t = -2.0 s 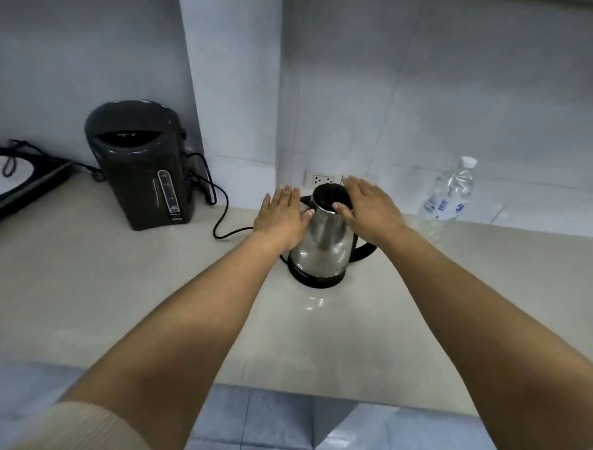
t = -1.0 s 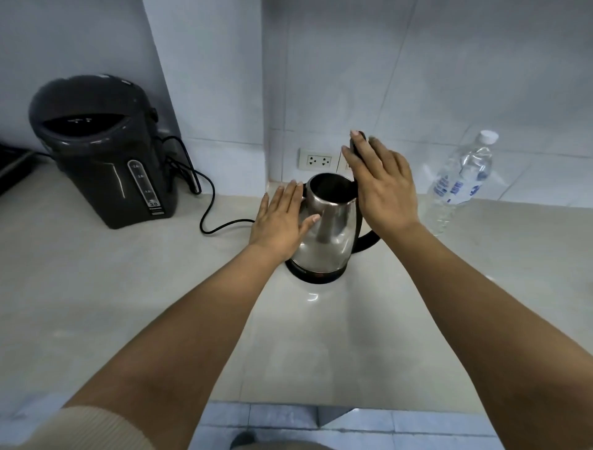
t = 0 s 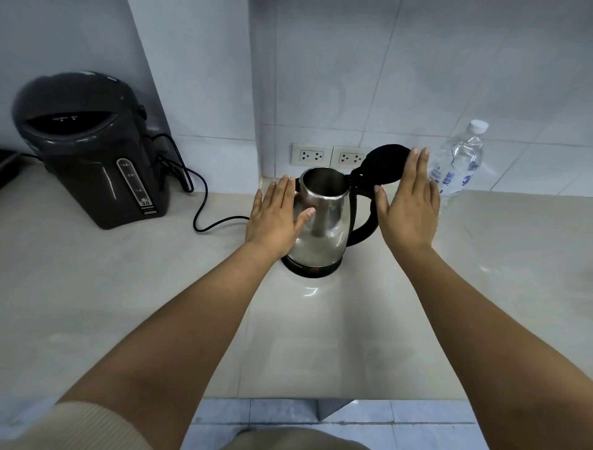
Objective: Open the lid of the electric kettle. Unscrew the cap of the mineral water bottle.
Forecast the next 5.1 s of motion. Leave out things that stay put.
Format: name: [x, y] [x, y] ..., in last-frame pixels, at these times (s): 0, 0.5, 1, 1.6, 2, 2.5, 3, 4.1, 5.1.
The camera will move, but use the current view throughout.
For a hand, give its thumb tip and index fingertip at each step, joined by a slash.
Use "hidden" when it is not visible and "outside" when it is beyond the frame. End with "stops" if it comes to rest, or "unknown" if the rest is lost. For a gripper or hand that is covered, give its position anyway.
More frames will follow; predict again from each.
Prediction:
stainless steel electric kettle with black hinged lid: [322, 223] [322, 223] [326, 222] [261, 263] [227, 285] [221, 278] stops
clear plastic water bottle: [456, 171] [456, 171] [456, 171] [456, 171] [456, 171] [456, 171] [456, 171] [456, 171] [445, 223]
white bottle cap: [478, 126] [478, 126] [478, 126] [478, 126] [478, 126] [478, 126] [478, 126] [478, 126] [475, 160]
left hand: [309, 207]/[288, 176] [311, 207]/[290, 175] [313, 206]/[290, 175] [236, 260]/[204, 225] [198, 293]/[162, 257] [195, 290]/[152, 254] [221, 308]/[175, 268] [441, 206]/[414, 176] [453, 221]/[417, 185]
right hand: [381, 185]/[418, 153] [374, 205]/[388, 181] [378, 196]/[384, 189] [314, 228]/[320, 217] [281, 247]/[287, 235] [275, 249]/[278, 215] [301, 278]/[309, 245] [476, 159]/[499, 140] [466, 163]/[471, 161]

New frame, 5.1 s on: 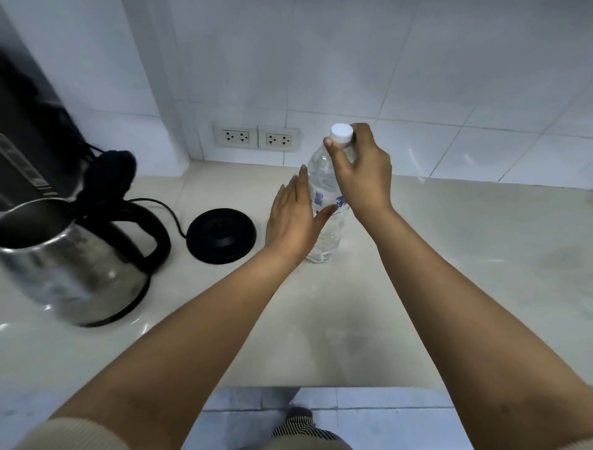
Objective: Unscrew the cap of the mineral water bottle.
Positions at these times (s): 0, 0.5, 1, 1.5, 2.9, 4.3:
clear plastic water bottle: [328, 202] [236, 260] [176, 271] [187, 263] [183, 265] [182, 261]
white bottle cap: [342, 133] [220, 188] [126, 201] [125, 188] [133, 157] [257, 295]
left hand: [335, 201]/[301, 162] [232, 272]/[180, 220] [169, 283]/[96, 226] [189, 248]/[125, 192] [179, 256]/[106, 197] [180, 263]/[107, 207]
right hand: [330, 136]/[345, 135] [201, 193]/[231, 193] [101, 211]/[144, 200] [101, 184]/[141, 179] [112, 162]/[114, 142] [235, 257]/[244, 228]

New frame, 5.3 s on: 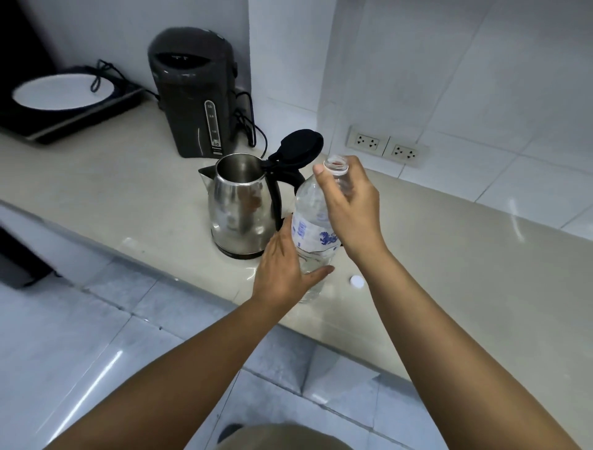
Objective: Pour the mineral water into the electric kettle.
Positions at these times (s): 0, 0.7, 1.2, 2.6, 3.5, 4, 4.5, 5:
clear plastic water bottle: [316, 232] [205, 188] [171, 203] [143, 194] [144, 195] [143, 195] [142, 192] [140, 190]
left hand: [336, 265]/[288, 212] [234, 215]/[177, 163] [191, 226]/[158, 169] [157, 212]/[147, 154] [158, 211]/[149, 152] [154, 211]/[149, 151] [155, 208]/[147, 148] [152, 205]/[145, 146]
right hand: [317, 165]/[322, 170] [206, 88]/[210, 106] [276, 161]/[296, 134] [287, 157]/[295, 138] stops

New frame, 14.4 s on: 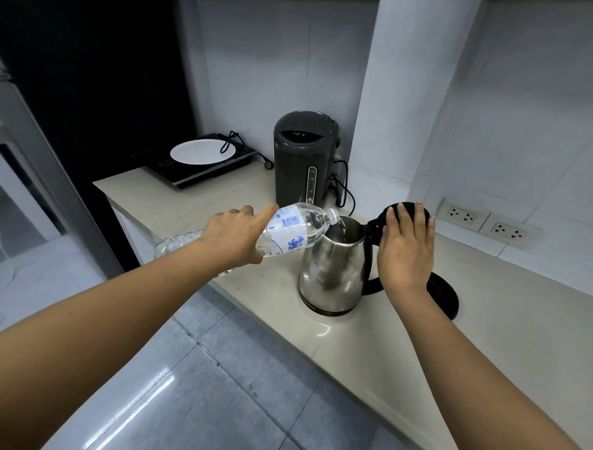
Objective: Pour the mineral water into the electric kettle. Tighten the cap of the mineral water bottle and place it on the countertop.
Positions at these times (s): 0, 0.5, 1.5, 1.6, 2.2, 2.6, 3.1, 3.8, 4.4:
clear plastic water bottle: [256, 237] [255, 237] [256, 236] [256, 236] [259, 234] [268, 237] [321, 265] [448, 308] [435, 310]
white bottle cap: hidden hidden hidden hidden hidden hidden [447, 370] [447, 370] [464, 358]
left hand: [261, 250]/[273, 201] [260, 248]/[272, 199] [261, 250]/[274, 199] [260, 250]/[273, 201] [264, 248]/[276, 199] [275, 251]/[281, 202] [338, 279]/[320, 224] [466, 337]/[428, 265] [464, 350]/[416, 273]
right hand: [390, 229]/[397, 211] [390, 229]/[397, 211] [389, 229]/[397, 211] [389, 229]/[397, 211] [390, 231]/[397, 211] [391, 231]/[398, 210] [400, 240]/[410, 211] [462, 371]/[463, 341] [472, 359]/[477, 360]

